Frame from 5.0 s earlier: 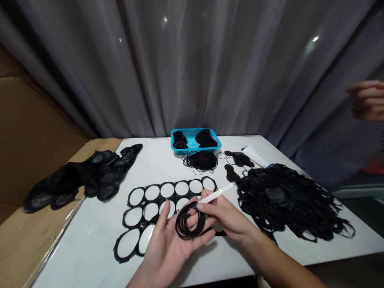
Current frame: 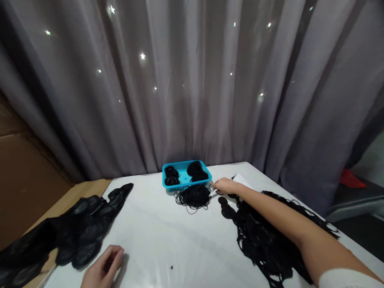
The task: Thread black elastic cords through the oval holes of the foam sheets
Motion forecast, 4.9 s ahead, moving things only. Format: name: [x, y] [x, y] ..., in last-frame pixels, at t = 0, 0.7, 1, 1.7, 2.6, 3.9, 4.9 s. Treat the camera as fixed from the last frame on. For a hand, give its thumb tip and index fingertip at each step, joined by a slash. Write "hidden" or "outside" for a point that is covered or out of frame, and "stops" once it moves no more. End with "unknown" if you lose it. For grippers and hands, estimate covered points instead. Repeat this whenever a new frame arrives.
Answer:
white pen-shaped craft knife: [214, 192] [212, 191] [217, 190] hidden [163, 191] hidden [219, 213]
black sheet with filmy ovals: [75, 228] [75, 228] [75, 228] [69, 243] outside [173, 271] [168, 280]

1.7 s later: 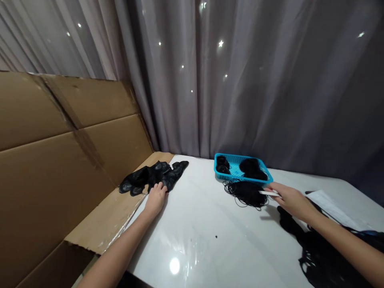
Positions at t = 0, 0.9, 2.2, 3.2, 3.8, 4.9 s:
white pen-shaped craft knife: hidden [224, 165] hidden [276, 211] [281, 216] [304, 226]
black sheet with filmy ovals: [157, 178] [182, 208] [215, 231] [209, 234] stops
left hand: [170, 191]/[168, 184] [189, 142]/[183, 151] [172, 236]/[180, 232] [254, 248]/[259, 228] [252, 250]/[260, 229] [258, 257]/[265, 238]

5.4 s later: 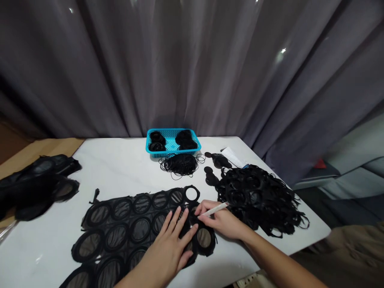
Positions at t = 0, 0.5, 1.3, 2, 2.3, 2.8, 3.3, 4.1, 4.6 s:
white pen-shaped craft knife: [214, 210] [213, 209] [214, 212] [207, 229] [226, 192] [231, 246] [227, 238] [233, 222] [206, 248]
small black cut-out film discs: hidden hidden hidden [196, 213] [213, 184] hidden hidden [210, 218] hidden
left hand: [189, 248]/[200, 225] [188, 249]/[201, 226] [193, 267]/[200, 228] [193, 266]/[201, 230] [193, 269]/[201, 233] outside/[207, 257] outside/[208, 257] outside/[202, 262] outside/[190, 269]
right hand: [200, 217]/[204, 221] [200, 216]/[205, 220] [201, 218]/[203, 222] [199, 221]/[194, 223] [216, 189]/[213, 191] [213, 247]/[212, 254] [211, 248]/[210, 252] [215, 217]/[211, 219] [192, 259]/[191, 264]

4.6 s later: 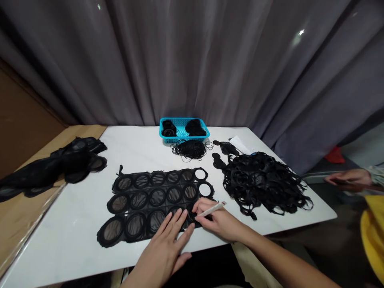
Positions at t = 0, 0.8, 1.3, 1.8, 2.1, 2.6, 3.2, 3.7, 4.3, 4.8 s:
white pen-shaped craft knife: [211, 210] [212, 212] [207, 236] [209, 186] [202, 186] [199, 198] [196, 173] [197, 169] [196, 174] [210, 150]
small black cut-out film discs: hidden hidden hidden [194, 183] hidden hidden hidden hidden hidden [198, 152]
left hand: [186, 248]/[196, 225] [185, 248]/[196, 226] [185, 247]/[195, 224] [190, 233]/[192, 205] [183, 222]/[191, 202] [183, 222]/[192, 202] [183, 200]/[185, 182] [181, 200]/[186, 183] stops
right hand: [198, 217]/[197, 220] [197, 218]/[198, 221] [197, 224]/[193, 226] [199, 185]/[196, 188] [191, 193]/[191, 197] [190, 199]/[188, 202] [188, 173]/[186, 175] [186, 176]/[189, 179] [187, 179]/[187, 182] [199, 151]/[197, 154]

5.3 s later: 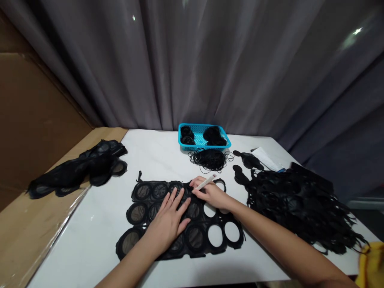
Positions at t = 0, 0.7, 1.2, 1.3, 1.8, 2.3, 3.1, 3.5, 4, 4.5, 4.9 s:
white pen-shaped craft knife: [205, 183] [198, 201] [202, 169] [188, 184] [186, 185] [181, 203] [165, 188] [166, 186] [171, 181] [176, 153] [149, 188]
small black cut-out film discs: hidden hidden [189, 173] hidden hidden hidden hidden hidden [162, 181] [169, 160] hidden
left hand: [189, 217]/[192, 199] [187, 217]/[192, 199] [176, 219]/[177, 199] [173, 219]/[175, 201] [173, 220]/[177, 201] [172, 219]/[176, 200] [155, 222]/[157, 203] [155, 222]/[158, 204] [155, 222]/[158, 204] [154, 224]/[154, 205] [141, 223]/[140, 206]
right hand: [194, 191]/[194, 193] [192, 192]/[189, 196] [193, 172]/[191, 175] [182, 183]/[180, 187] [175, 194]/[176, 196] [175, 196]/[173, 200] [156, 196]/[155, 198] [156, 197]/[156, 198] [166, 180]/[164, 184] [168, 158]/[168, 162] [139, 196]/[137, 199]

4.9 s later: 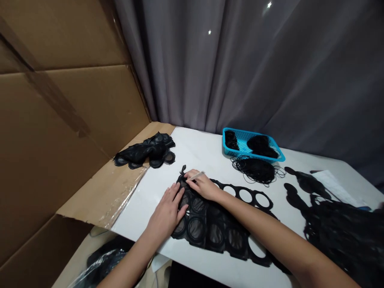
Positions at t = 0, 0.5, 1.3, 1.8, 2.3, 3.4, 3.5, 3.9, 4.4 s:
white pen-shaped craft knife: [196, 176] [195, 174] [205, 169] [193, 195] [193, 195] [212, 199] stops
left hand: [186, 204]/[185, 189] [185, 204]/[186, 191] [181, 208]/[181, 195] [179, 227]/[182, 211] [179, 227]/[182, 212] [191, 229]/[194, 211] [188, 226]/[190, 208] [178, 196]/[180, 194] [192, 223]/[196, 211]
right hand: [186, 180]/[185, 182] [185, 183]/[188, 185] [197, 169]/[196, 173] [183, 203]/[183, 206] [182, 204]/[183, 207] [199, 205]/[202, 210] [199, 204]/[202, 209] [200, 202]/[203, 208] [198, 205]/[201, 209]

